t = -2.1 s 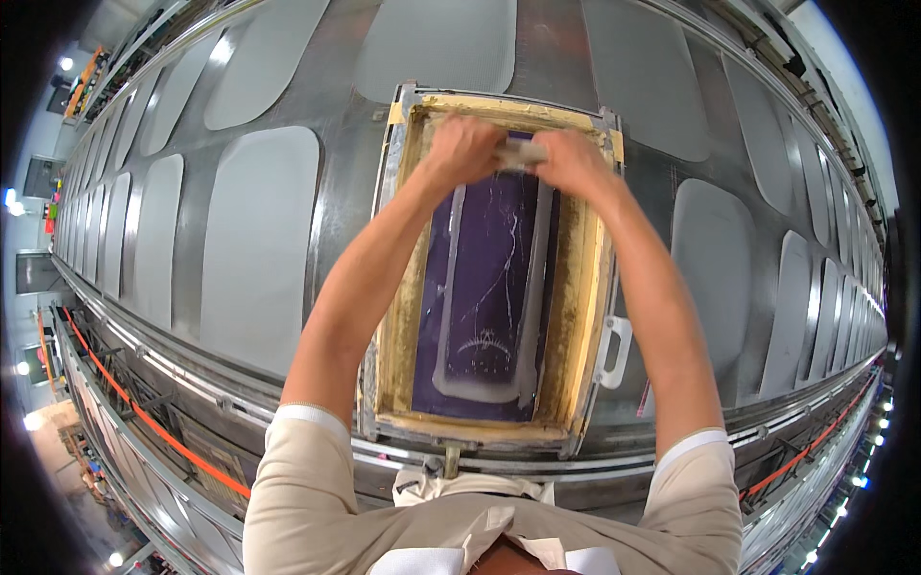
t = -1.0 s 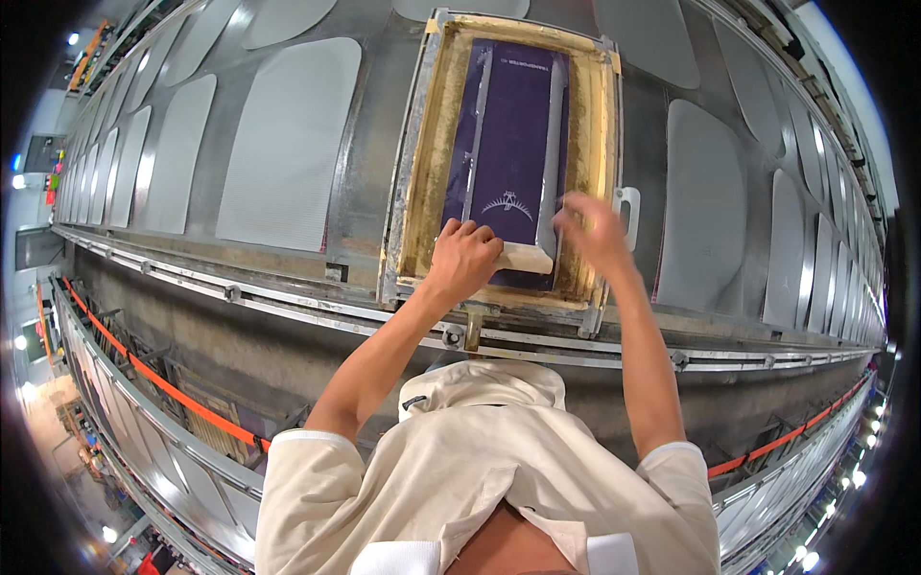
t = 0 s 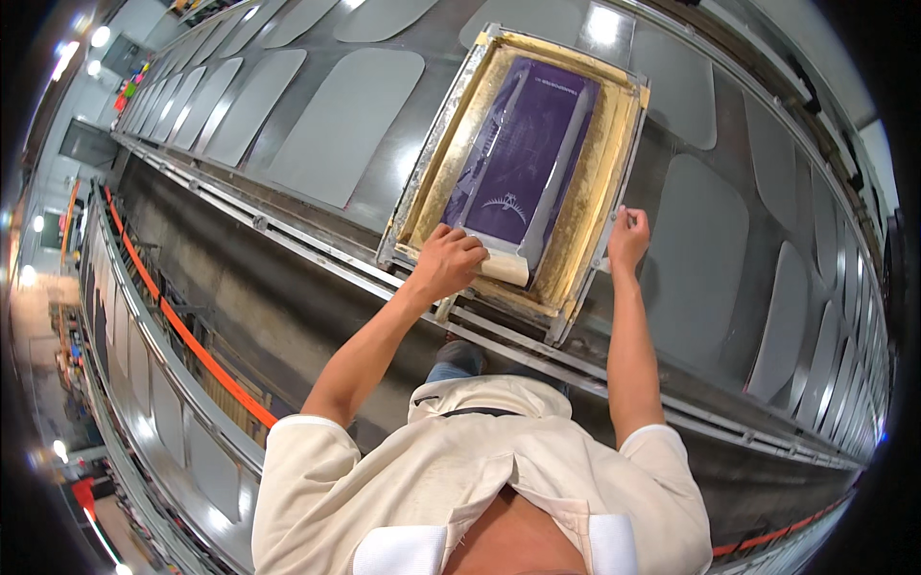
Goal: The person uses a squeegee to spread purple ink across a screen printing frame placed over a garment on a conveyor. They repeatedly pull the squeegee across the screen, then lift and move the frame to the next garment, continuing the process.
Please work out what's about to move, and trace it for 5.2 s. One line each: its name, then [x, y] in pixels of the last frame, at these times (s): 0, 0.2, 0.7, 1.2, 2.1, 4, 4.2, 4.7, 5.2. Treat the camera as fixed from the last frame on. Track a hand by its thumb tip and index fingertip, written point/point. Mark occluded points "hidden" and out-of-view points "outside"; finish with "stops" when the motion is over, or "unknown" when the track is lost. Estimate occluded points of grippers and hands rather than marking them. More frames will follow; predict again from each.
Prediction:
wooden squeegee: [492, 263] [486, 287] [538, 151] [565, 79] [507, 252] [514, 258] [508, 265] [470, 270] [509, 187]
screen printing frame with purple mesh: [521, 172] [521, 176] [526, 183] [526, 172] [526, 172] [547, 191] [537, 190] [514, 167] [515, 182]
left hand: [469, 269]/[482, 256] [470, 287]/[477, 280] [514, 152]/[527, 142] [555, 85]/[554, 76] [488, 245]/[491, 238] [498, 256]/[496, 251] [485, 261]/[489, 255] [449, 272]/[462, 259] [487, 181]/[499, 176]
right hand: [621, 207]/[623, 216] [624, 211]/[625, 221] [620, 194]/[625, 194] [574, 90]/[579, 81] [519, 266]/[521, 250] [649, 225]/[652, 235] [639, 229]/[641, 238] [614, 210]/[616, 218] [610, 213]/[615, 218]

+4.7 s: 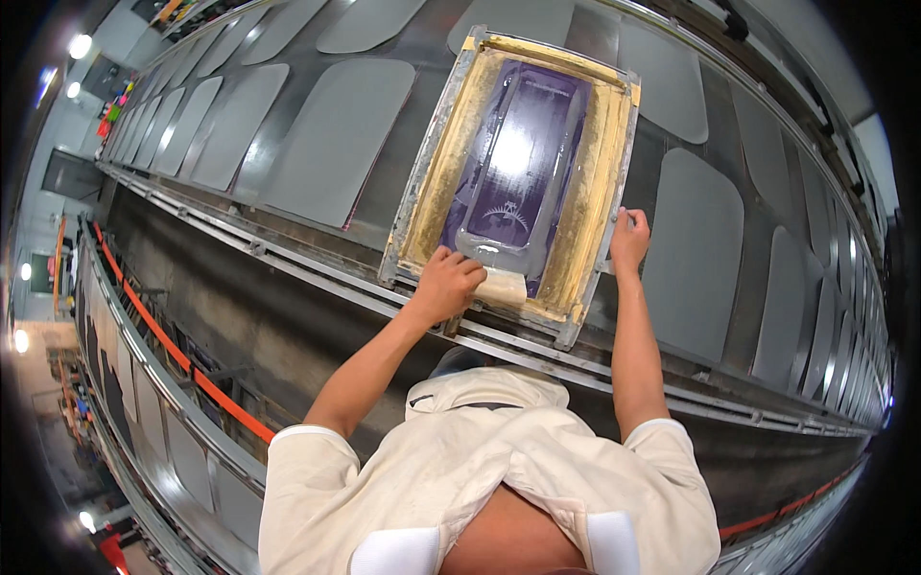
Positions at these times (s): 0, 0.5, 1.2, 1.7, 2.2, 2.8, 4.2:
wooden squeegee: [489, 286] [517, 199] [553, 78] [513, 226] [539, 143] [553, 97] [383, 211]
screen printing frame with purple mesh: [518, 175] [520, 189] [520, 182] [520, 182] [520, 182] [520, 182] [421, 139]
left hand: [469, 291]/[481, 277] [495, 195]/[507, 189] [543, 88]/[542, 76] [495, 220]/[500, 214] [523, 148]/[525, 136] [543, 103]/[542, 92] [364, 220]/[373, 206]
right hand: [621, 209]/[623, 216] [618, 212]/[623, 216] [562, 92]/[565, 86] [530, 234]/[529, 222] [549, 154]/[552, 146] [563, 109]/[566, 103] [516, 163]/[522, 171]

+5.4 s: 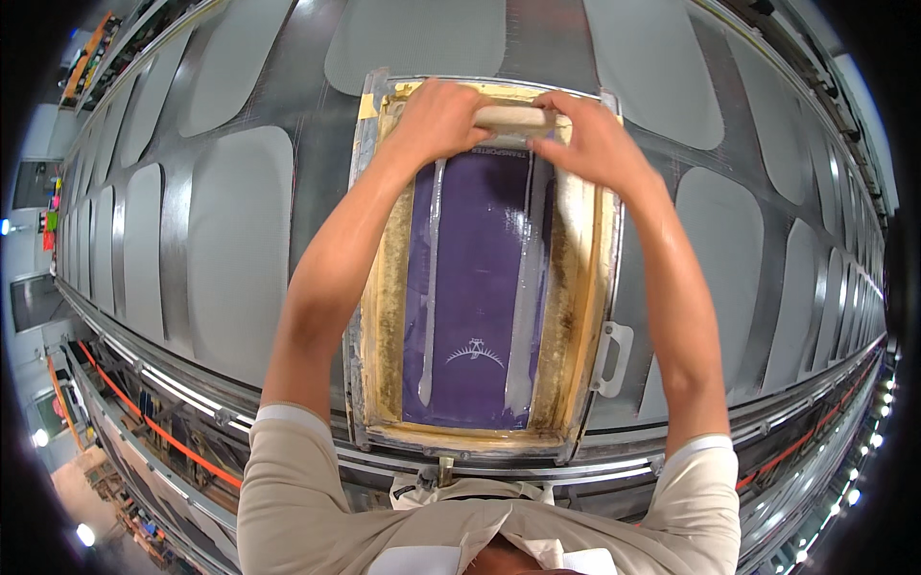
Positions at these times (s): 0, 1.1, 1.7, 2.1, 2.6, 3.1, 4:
wooden squeegee: [507, 119] [492, 314] [500, 117] [488, 355] [488, 404] [361, 381] [251, 295]
screen printing frame with purple mesh: [482, 269] [482, 269] [482, 269] [482, 269] [485, 254] [371, 229] [284, 248]
left hand: [485, 134]/[484, 115] [464, 318]/[475, 300] [486, 134]/[482, 116] [466, 353]/[472, 348] [461, 412]/[471, 398] [341, 389]/[346, 376] [237, 304]/[239, 290]
right hand: [536, 139]/[542, 107] [516, 319]/[517, 307] [517, 135]/[522, 121] [510, 356]/[510, 344] [628, 288]/[633, 286] [514, 275]/[517, 275] [375, 268]/[392, 265]

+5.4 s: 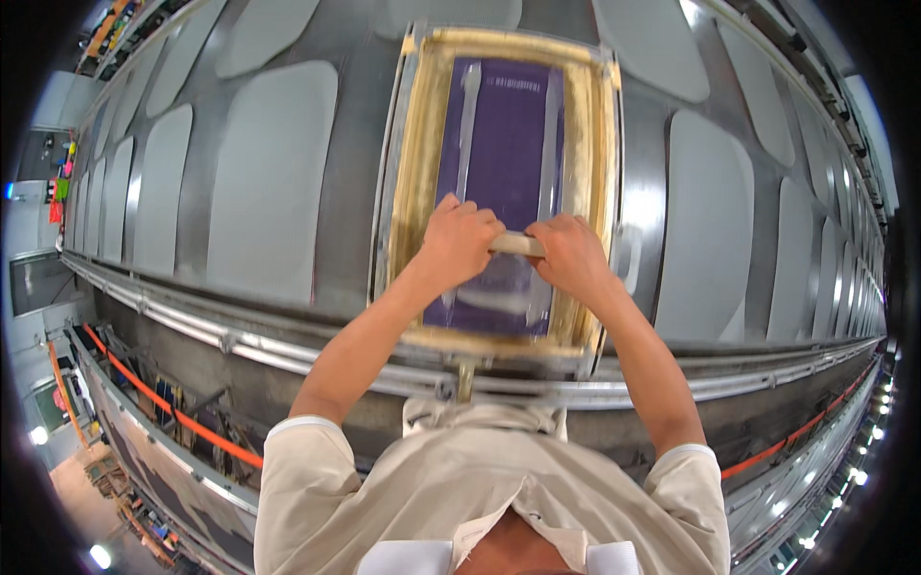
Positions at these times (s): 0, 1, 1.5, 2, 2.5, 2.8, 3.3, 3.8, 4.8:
wooden squeegee: [514, 244] [511, 274] [509, 298] [412, 279] [271, 302] [272, 240] [296, 63] [294, 115] [311, 51]
screen printing frame with purple mesh: [502, 191] [502, 191] [504, 186] [437, 160] [307, 171] [317, 174] [308, 178] stops
left hand: [485, 246]/[496, 231] [485, 272]/[494, 260] [484, 304]/[490, 295] [389, 290]/[392, 278] [260, 305]/[260, 297] [259, 251]/[264, 236] [290, 72]/[288, 64] [281, 126]/[279, 119] [299, 63]/[299, 55]
right hand: [534, 248]/[534, 235] [528, 276]/[528, 259] [634, 210]/[637, 217] [565, 184]/[568, 189] [386, 167]/[397, 175] [392, 175]/[403, 180] [298, 69]/[307, 53] [304, 125]/[310, 115] [320, 58]/[325, 52]

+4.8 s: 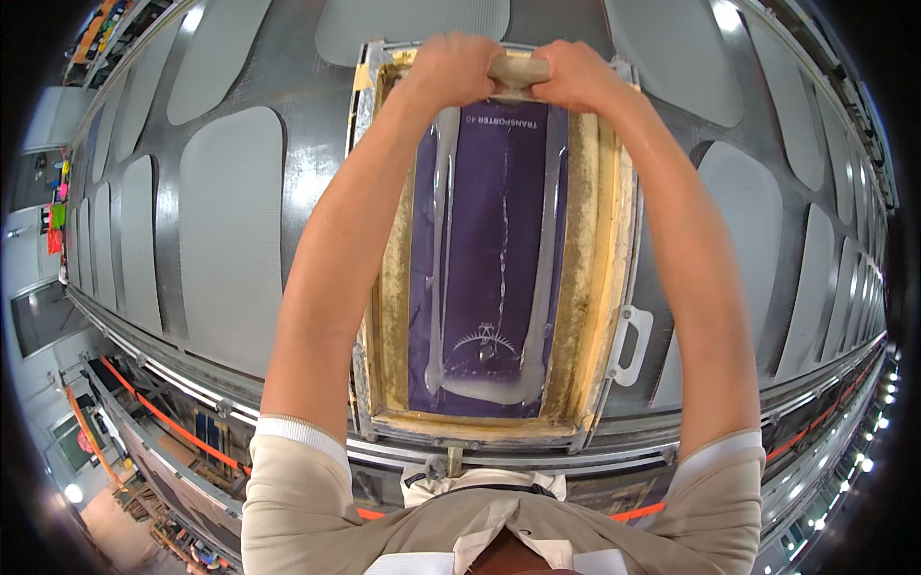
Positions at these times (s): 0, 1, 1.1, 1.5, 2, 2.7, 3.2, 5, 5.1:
wooden squeegee: [515, 70] [500, 391] [496, 393] [456, 388] [280, 373] [266, 138] [272, 117] [274, 354] [273, 354]
screen printing frame with purple mesh: [492, 244] [496, 242] [492, 231] [456, 212] [282, 227] [274, 237] stops
left hand: [495, 83]/[491, 68] [467, 396]/[475, 386] [468, 397]/[473, 389] [427, 392]/[429, 384] [268, 375]/[267, 367] [250, 151]/[251, 139] [265, 133]/[261, 119] [259, 346]/[260, 340] [259, 351]/[260, 345]
right hand: [537, 89]/[535, 77] [628, 288]/[644, 274] [644, 267]/[649, 264] [624, 255]/[626, 262] [377, 240]/[392, 245] [278, 156]/[292, 129] [278, 130]/[285, 117] [279, 354]/[282, 336] [277, 359]/[283, 338]

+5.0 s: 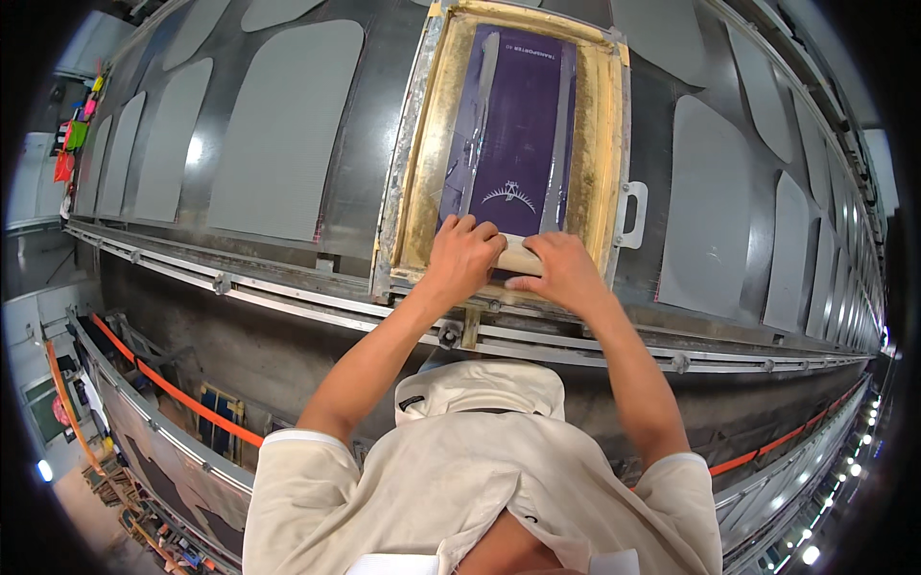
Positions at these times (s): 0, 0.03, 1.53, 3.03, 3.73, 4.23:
wooden squeegee: [515, 256] [516, 256] [285, 233] [306, 204] [228, 197] [265, 141]
screen printing frame with purple mesh: [509, 148] [509, 148] [305, 130] [296, 132] stops
left hand: [487, 249]/[499, 240] [486, 255]/[498, 245] [270, 242]/[275, 220] [293, 191]/[311, 199] [227, 208]/[228, 202] [257, 158]/[252, 157]
right hand: [527, 255]/[535, 236] [527, 259]/[536, 238] [421, 124]/[434, 128] [481, 290]/[487, 286] stops

